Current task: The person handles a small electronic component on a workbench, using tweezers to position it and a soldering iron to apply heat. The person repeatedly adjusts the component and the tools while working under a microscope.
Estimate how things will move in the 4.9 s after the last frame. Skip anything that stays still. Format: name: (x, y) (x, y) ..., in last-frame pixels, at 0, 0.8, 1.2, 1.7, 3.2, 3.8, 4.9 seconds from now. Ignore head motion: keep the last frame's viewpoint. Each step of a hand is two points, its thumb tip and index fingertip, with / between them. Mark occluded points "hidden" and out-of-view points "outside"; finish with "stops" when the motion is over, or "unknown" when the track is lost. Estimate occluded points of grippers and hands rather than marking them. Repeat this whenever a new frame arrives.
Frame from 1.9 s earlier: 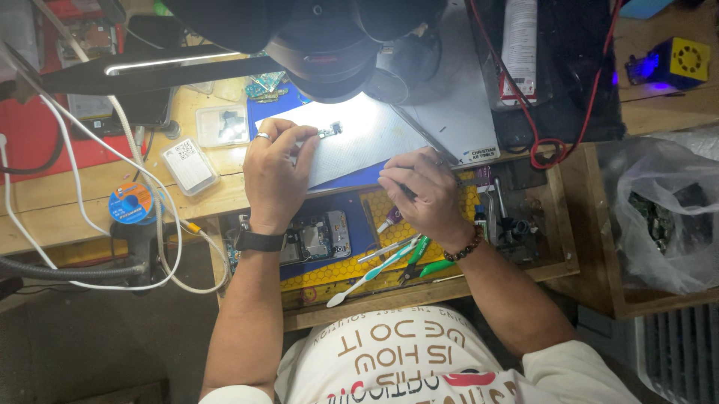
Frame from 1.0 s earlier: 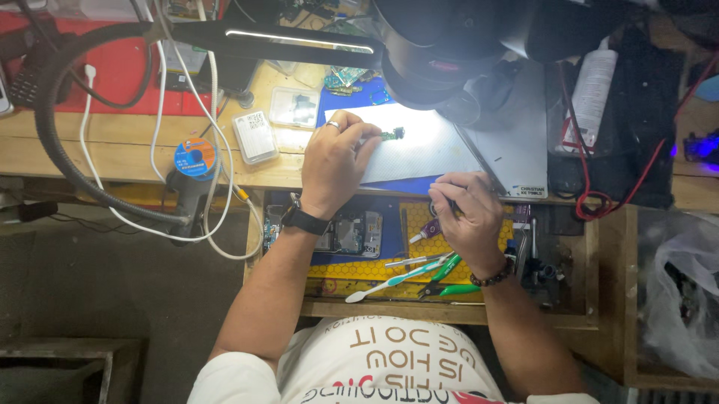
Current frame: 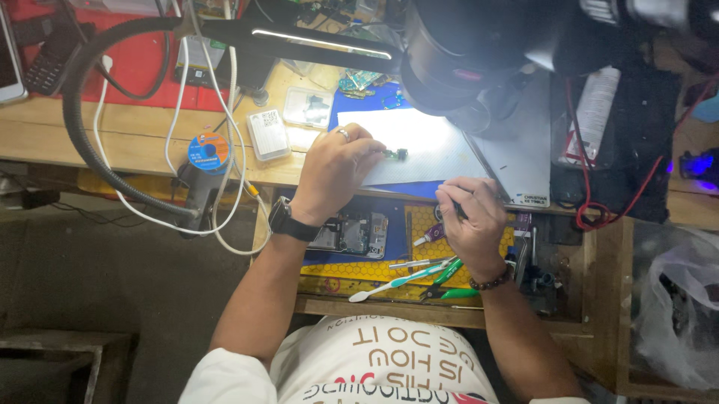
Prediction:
left hand: (381, 157)/(382, 152) (378, 166)/(379, 160) (372, 165)/(373, 159) (374, 169)/(374, 163) (373, 156)/(367, 155) (374, 159)/(369, 157) (378, 172)/(369, 170)
right hand: (438, 190)/(440, 187) (402, 171)/(405, 158) (402, 169)/(404, 160) (398, 169)/(400, 155) (395, 170)/(397, 153) (390, 171)/(396, 152) (624, 23)/(617, 17)

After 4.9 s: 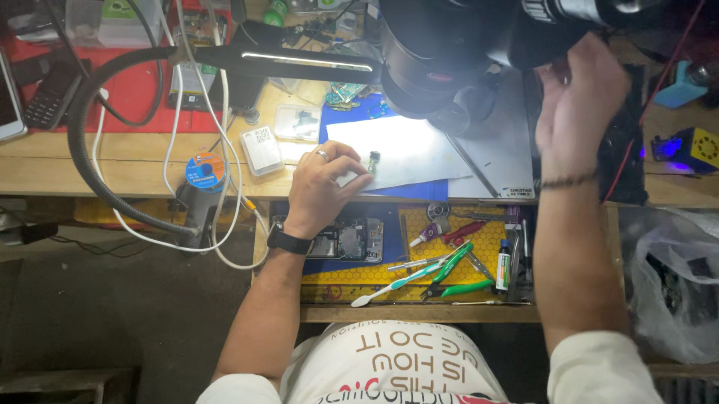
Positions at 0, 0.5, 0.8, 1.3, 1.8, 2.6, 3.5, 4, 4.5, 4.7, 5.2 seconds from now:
green and black soldering iron: hidden hidden hidden hidden hidden hidden (465, 192) (447, 205) stops
left hand: (370, 178)/(361, 176) (369, 178)/(358, 181) (369, 178)/(365, 162) (371, 179)/(373, 156) (371, 179)/(371, 159) (372, 175)/(372, 156) (369, 177)/(368, 161) (368, 178)/(364, 174) stops

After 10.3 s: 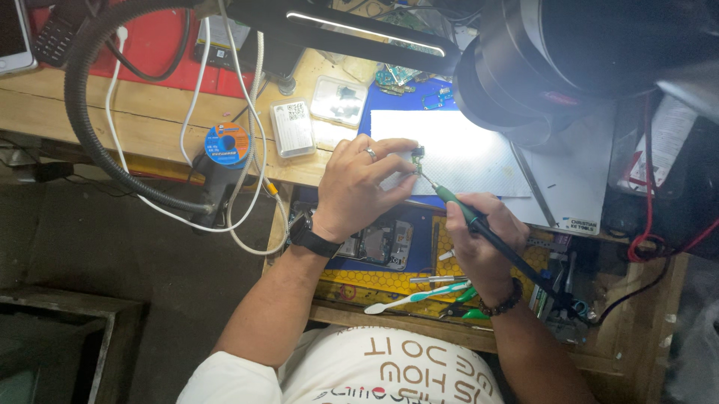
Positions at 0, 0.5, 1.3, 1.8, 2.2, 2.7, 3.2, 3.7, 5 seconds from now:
green and black soldering iron: (492, 237) (493, 238) (493, 237) (492, 236) (491, 235) (491, 234) (516, 228) (550, 221) (676, 239)
metal tweezers: (532, 184) (532, 184) (532, 184) (532, 184) (532, 184) (532, 184) (532, 184) (532, 184) (542, 205)
right hand: (451, 204)/(461, 200) (451, 204)/(461, 199) (450, 203)/(461, 197) (450, 201)/(461, 197) (449, 201)/(460, 197) (449, 201)/(460, 196) (476, 197)/(483, 192) (520, 192)/(525, 189) (674, 213)/(670, 207)

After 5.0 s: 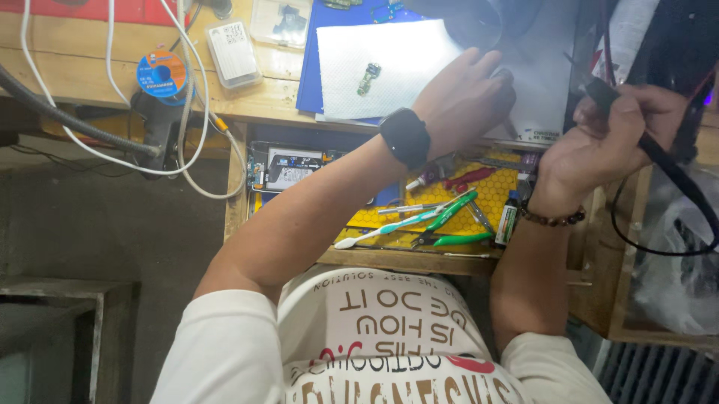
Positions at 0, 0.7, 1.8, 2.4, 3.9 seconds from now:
green and black soldering iron: (636, 132) (635, 126) (583, 139) (579, 137) (452, 149)
metal tweezers: (504, 117) (461, 135) outside outside (334, 97)
left hand: (495, 109)/(493, 107) (431, 144)/(448, 118) outside outside (322, 130)/(323, 110)
right hand: (634, 105)/(630, 101) (625, 105)/(619, 108) (565, 108)/(564, 102) (559, 110)/(559, 103) (399, 119)/(407, 105)

